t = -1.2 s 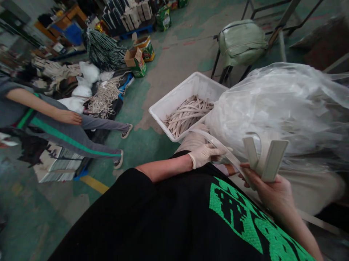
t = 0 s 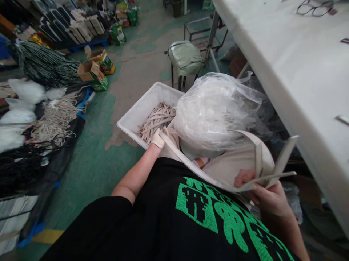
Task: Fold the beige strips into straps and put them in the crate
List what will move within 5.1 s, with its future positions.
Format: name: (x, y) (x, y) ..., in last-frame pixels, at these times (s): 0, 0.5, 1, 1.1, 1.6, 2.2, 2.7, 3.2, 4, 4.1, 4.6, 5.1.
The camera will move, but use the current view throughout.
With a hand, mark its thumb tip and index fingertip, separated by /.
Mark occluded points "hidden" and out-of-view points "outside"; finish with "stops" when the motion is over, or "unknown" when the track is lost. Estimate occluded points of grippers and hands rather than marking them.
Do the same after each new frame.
bunch of beige strips: (270, 167) (256, 131) (242, 129) (247, 128) (301, 134) (260, 147) (260, 162) (251, 173) (285, 176) (294, 177) (255, 140) (237, 129)
beige strip: (196, 170) (195, 173) (208, 165) (208, 163) (211, 155) (103, 78) hidden hidden hidden hidden hidden hidden
clear plastic sleeve: hidden hidden hidden hidden hidden hidden hidden hidden hidden (233, 119) (218, 130) (212, 142)
left hand: (161, 129)/(165, 126) (200, 147)/(203, 144) (218, 149)/(218, 149) (221, 150)/(220, 152) (193, 159)/(195, 162) (113, 86)/(109, 75) (203, 125)/(203, 121) (240, 154)/(236, 156) (242, 114)/(243, 116) (237, 120)/(238, 122) (212, 142)/(213, 144) (210, 142)/(210, 134)
right hand: (244, 179)/(238, 182) (233, 137)/(221, 129) (223, 138)/(216, 138) (225, 138)/(219, 138) (262, 132)/(257, 137) (242, 153)/(237, 155) (241, 167)/(229, 164) (237, 176)/(230, 180) (266, 175)/(250, 175) (273, 174)/(255, 174) (237, 146)/(226, 146) (222, 138)/(216, 138)

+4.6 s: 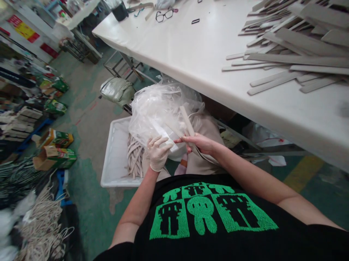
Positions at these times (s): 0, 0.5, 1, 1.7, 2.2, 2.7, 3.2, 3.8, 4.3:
bunch of beige strips: (188, 125) (174, 125) (178, 113) (192, 103) (228, 149) (211, 156) (210, 153) (211, 151) (211, 149)
beige strip: hidden (163, 130) (167, 118) (178, 107) (212, 153) (199, 159) (199, 155) stops
clear plastic sleeve: (164, 136) (167, 148) (174, 145) (170, 138) (171, 136) (176, 135) (176, 132) (177, 137) (178, 140)
left hand: (169, 146)/(172, 146) (165, 149)/(163, 141) (179, 156)/(180, 154) (183, 153)/(185, 153) (180, 143)/(181, 143) (182, 142)/(182, 144) (184, 142)/(183, 145) (186, 143)/(184, 146) (190, 146)/(186, 147)
right hand: (180, 139)/(177, 142) (169, 140)/(168, 142) (171, 128)/(170, 130) (181, 117)/(180, 122) (216, 163)/(217, 172) (206, 169)/(207, 174) (204, 165)/(205, 171) (205, 163)/(206, 169) (206, 162)/(207, 168)

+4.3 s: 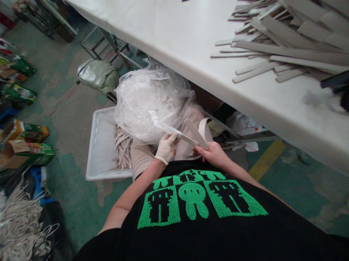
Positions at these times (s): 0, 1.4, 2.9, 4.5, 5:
bunch of beige strips: (198, 136) (142, 153) (157, 141) (191, 132) (181, 106)
beige strip: (188, 140) (127, 181) (144, 159) (159, 164) (161, 169)
clear plastic sleeve: (166, 127) (23, 235) (123, 163) (154, 164) (161, 169)
left hand: (178, 133)/(175, 134) (113, 191)/(113, 193) (137, 161)/(140, 158) (113, 154)/(116, 147) (159, 148)/(167, 146)
right hand: (193, 148)/(194, 154) (144, 168)/(151, 172) (153, 158)/(163, 161) (185, 153)/(186, 157) (168, 125)/(163, 123)

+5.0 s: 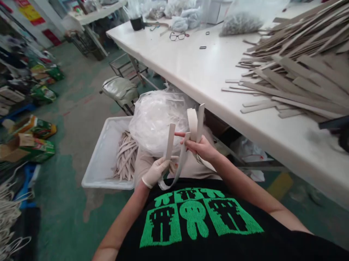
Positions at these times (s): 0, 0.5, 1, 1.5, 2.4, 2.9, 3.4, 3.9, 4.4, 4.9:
bunch of beige strips: (197, 126) (185, 132) (209, 123) (199, 136) (200, 142) (198, 141) (198, 140) (197, 140) (200, 138) (172, 139)
beige strip: (171, 183) (177, 164) (170, 167) (61, 165) hidden hidden hidden hidden hidden hidden
clear plastic sleeve: (171, 183) (177, 165) (166, 181) (49, 157) hidden hidden hidden hidden hidden hidden
clear plastic sleeve: hidden hidden hidden hidden hidden hidden hidden hidden (146, 130) (167, 155)
left hand: (171, 161)/(177, 161) (183, 156)/(184, 158) (155, 182)/(158, 183) (56, 156)/(45, 146) (154, 126)/(150, 124) (146, 127)/(148, 127) (141, 131)/(140, 125) (158, 126)/(156, 127) (149, 131)/(150, 132) (165, 160)/(167, 160)
right hand: (184, 141)/(178, 138) (176, 148)/(175, 150) (189, 131)/(189, 133) (192, 147)/(191, 148) (195, 151)/(198, 155) (195, 151)/(197, 155) (195, 151)/(197, 155) (195, 150)/(196, 155) (196, 147)/(195, 151) (166, 151)/(169, 156)

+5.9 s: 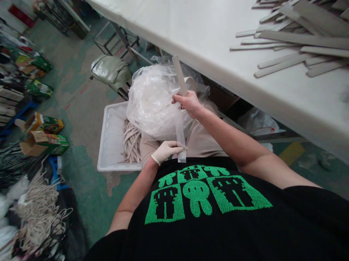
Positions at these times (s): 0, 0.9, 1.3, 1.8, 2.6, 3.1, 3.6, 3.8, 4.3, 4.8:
bunch of beige strips: (181, 80) (183, 117) (184, 138) (180, 144) (187, 132) (179, 134) (170, 136) (161, 137) (165, 135) (164, 139)
beige strip: hidden hidden (168, 142) (169, 154) (169, 145) (169, 145) (164, 147) (159, 148) (160, 149) (154, 149)
clear plastic sleeve: (179, 132) (75, 161) (134, 148) (142, 143) (146, 145) (148, 145) (145, 148) (141, 149) (139, 151) (137, 151)
left hand: (185, 150)/(186, 149) (25, 159)/(33, 153) (137, 144)/(139, 145) (144, 141)/(145, 140) (148, 141)/(150, 142) (155, 142)/(155, 142) (155, 146)/(156, 146) (153, 147)/(153, 147) (153, 147)/(156, 148) (155, 150)/(158, 150)
right hand: (171, 96)/(174, 98) (174, 129)/(173, 134) (182, 150)/(183, 159) (185, 157)/(188, 164) (181, 146)/(181, 148) (178, 146)/(181, 149) (174, 146)/(172, 148) (168, 146)/(166, 148) (170, 145)/(166, 145) (172, 146)/(165, 145)

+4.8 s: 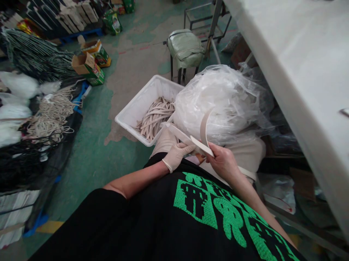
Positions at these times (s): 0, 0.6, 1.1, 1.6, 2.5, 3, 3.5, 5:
bunch of beige strips: (204, 141) (208, 140) (214, 148) (217, 150) (237, 152) (268, 151) (233, 147) (273, 126)
beige strip: (190, 143) (193, 147) (195, 146) (194, 149) (201, 150) (211, 157) (195, 149) (226, 151)
clear plastic sleeve: (177, 133) (176, 136) (178, 136) (182, 142) (185, 141) (196, 146) (185, 141) (223, 156)
left hand: (195, 144)/(194, 146) (193, 145)/(192, 149) (198, 146)/(196, 149) (206, 154)/(204, 156) (216, 156)/(212, 160) (217, 158)/(213, 162) (211, 159)/(215, 164) (234, 149)/(229, 151)
right hand: (207, 153)/(200, 146) (206, 152)/(199, 148) (212, 156)/(207, 154) (224, 164)/(213, 151) (232, 165)/(225, 158) (243, 158)/(238, 153) (214, 158)/(211, 161) (238, 138)/(233, 138)

